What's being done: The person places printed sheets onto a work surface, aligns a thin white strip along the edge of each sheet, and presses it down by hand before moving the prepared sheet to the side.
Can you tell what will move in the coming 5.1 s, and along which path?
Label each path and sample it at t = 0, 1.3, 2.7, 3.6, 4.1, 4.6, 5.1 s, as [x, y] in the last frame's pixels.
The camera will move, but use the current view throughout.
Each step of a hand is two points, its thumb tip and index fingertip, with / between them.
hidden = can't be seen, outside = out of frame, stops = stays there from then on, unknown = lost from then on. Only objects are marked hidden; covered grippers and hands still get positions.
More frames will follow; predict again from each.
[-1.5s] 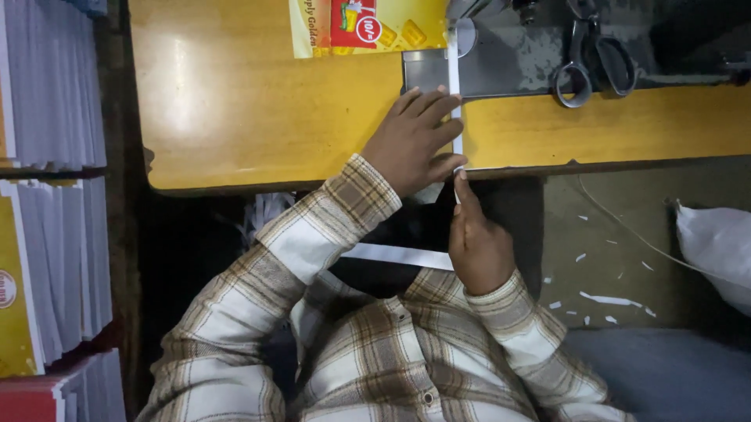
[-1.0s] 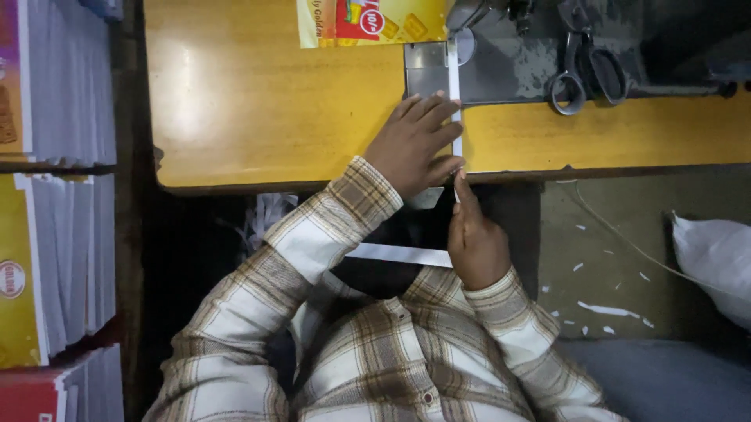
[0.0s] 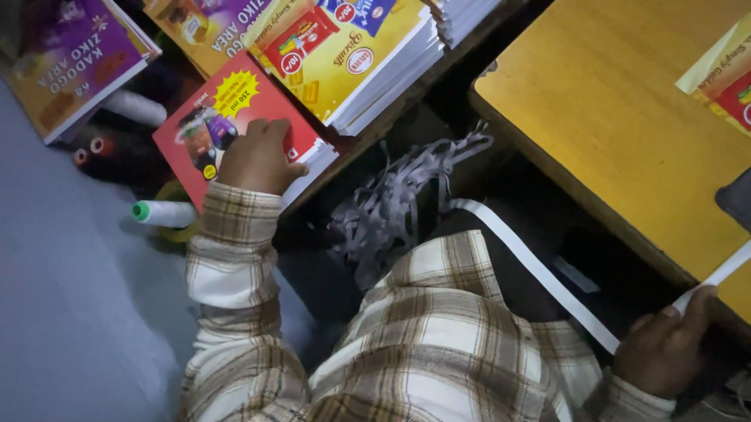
white fabric strip: [718, 277] [720, 276] [714, 276] [727, 265] outside outside outside
red soy sauce advert sheet: [229, 127] [628, 193] [640, 194] [675, 167] [715, 147] [744, 127] outside
left hand: [306, 170]/[289, 130] [646, 287]/[736, 237] [712, 255]/outside [718, 265]/outside [736, 248]/[744, 246] outside outside
right hand: [676, 308]/[708, 285] [680, 315]/[710, 287] [665, 315]/[699, 296] [669, 304]/[716, 284] [724, 275]/[748, 251] outside outside

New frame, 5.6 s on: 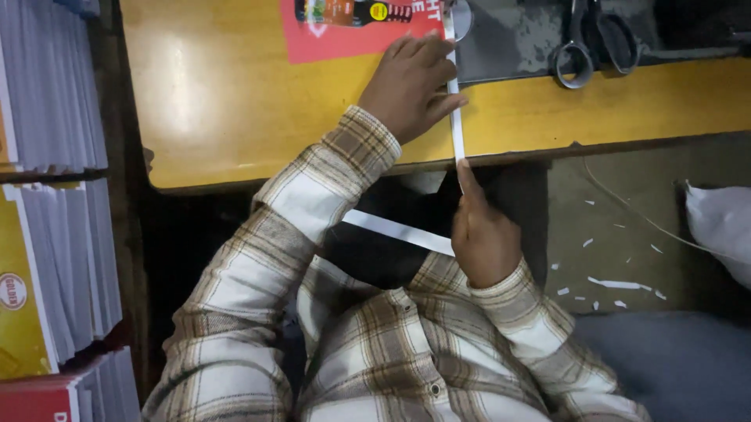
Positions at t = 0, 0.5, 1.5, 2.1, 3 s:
white fabric strip: [458, 135] [457, 128] [453, 125] [454, 124] [453, 118]
left hand: [465, 100]/[454, 81] [466, 135]/[458, 104] [472, 132]/[457, 108] [473, 131]/[460, 106] [468, 116]/[460, 90]
right hand: [464, 204]/[467, 164] [464, 206]/[465, 165] [462, 187]/[463, 139] stops

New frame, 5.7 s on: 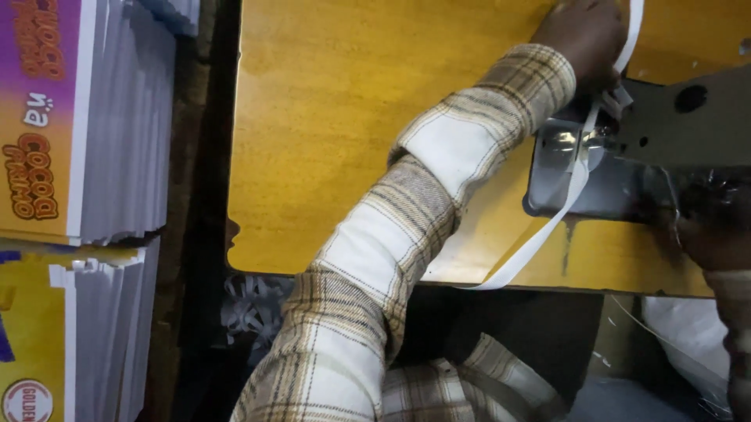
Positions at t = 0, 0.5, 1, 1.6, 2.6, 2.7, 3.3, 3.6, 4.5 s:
white fabric strip: [569, 202] [565, 200] [544, 211] [530, 242] [561, 227] [570, 239] [443, 329] [561, 230] [525, 229]
metal scissors: hidden hidden [725, 214] outside stops
left hand: [613, 83]/[609, 55] [627, 82]/[610, 76] [604, 45]/[583, 20] [539, 405]/[532, 397] [441, 372]/[435, 358] [391, 379]/[382, 378] [293, 375]/[298, 366] [312, 335]/[308, 315] [561, 240]/[564, 207]

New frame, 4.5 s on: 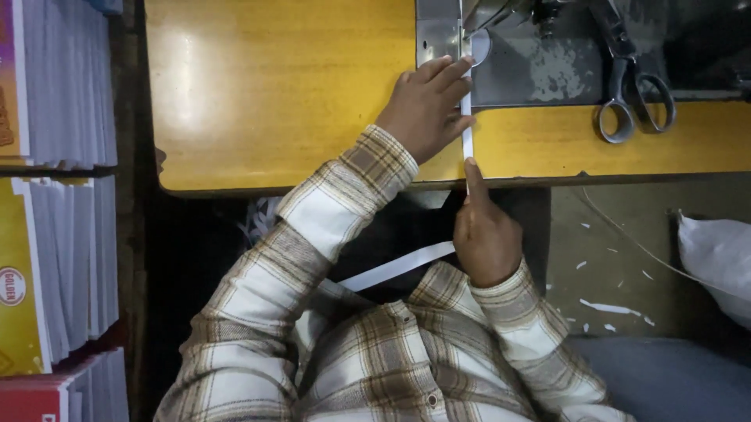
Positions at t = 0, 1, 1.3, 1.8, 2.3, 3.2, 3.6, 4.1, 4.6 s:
white fabric strip: [467, 138] [464, 141] [466, 133] [467, 137] [472, 132] [490, 142] [494, 148] [488, 150] [483, 151]
left hand: [472, 121]/[469, 89] [480, 147]/[471, 113] [476, 136]/[473, 95] [484, 146]/[474, 113] [480, 139]/[473, 107] outside unknown
right hand: [470, 204]/[473, 164] [466, 211]/[468, 166] [467, 211]/[471, 171] [471, 202]/[471, 162] [468, 202]/[472, 166] [478, 204]/[488, 172] [483, 211]/[492, 181] [479, 208]/[488, 179] [480, 206]/[486, 178]

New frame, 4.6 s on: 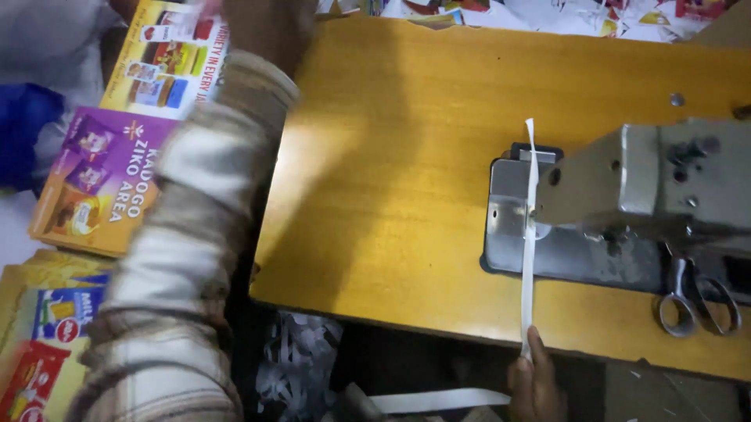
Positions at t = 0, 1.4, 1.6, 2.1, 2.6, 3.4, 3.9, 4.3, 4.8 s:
white fabric strip: [528, 293] [529, 318] [525, 316] [524, 312] [523, 307] [526, 273] [528, 252] [526, 303] [523, 311]
red and white tomato sachet advert sheet: hidden [447, 265] [447, 267] [450, 268] [453, 259] [454, 207] [455, 185] [455, 185] [458, 194]
left hand: [318, 9]/[319, 15] [513, 342]/[515, 322] [512, 314]/[523, 291] [532, 334]/[525, 295] [528, 324]/[531, 285] [521, 285]/[528, 275] [520, 264]/[529, 253] [523, 271]/[527, 260] [536, 290]/[529, 267]
right hand: [526, 364]/[533, 332] [525, 379]/[533, 337] [519, 383]/[529, 340] [518, 391]/[519, 351] [517, 383]/[516, 346] [526, 318]/[524, 291] [524, 285]/[516, 265] [538, 346]/[534, 306] [518, 375]/[529, 341]

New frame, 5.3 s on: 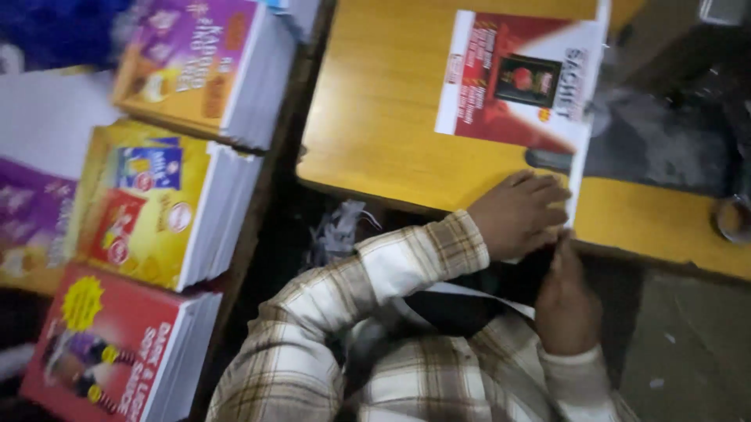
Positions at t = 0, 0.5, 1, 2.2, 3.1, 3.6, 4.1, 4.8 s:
white fabric strip: [575, 193] [573, 193] [575, 195] [580, 222] [581, 220] [575, 224] [574, 222] [579, 191]
blue and yellow jam advert sheet: outside outside outside [507, 217] [496, 226] [494, 223] [495, 222] [499, 196]
left hand: [553, 234]/[554, 218] [281, 24]/outside [303, 1]/outside [568, 238]/[557, 208] [559, 238]/[568, 205] [563, 229]/[569, 201] [568, 220]/[585, 197] [582, 208]/[583, 170]
right hand: [554, 272]/[563, 242] [554, 268]/[568, 234] [555, 272]/[571, 238] [586, 272]/[584, 241] [568, 275]/[574, 241] [564, 281]/[574, 246] [561, 280]/[569, 241] [570, 255]/[573, 218]

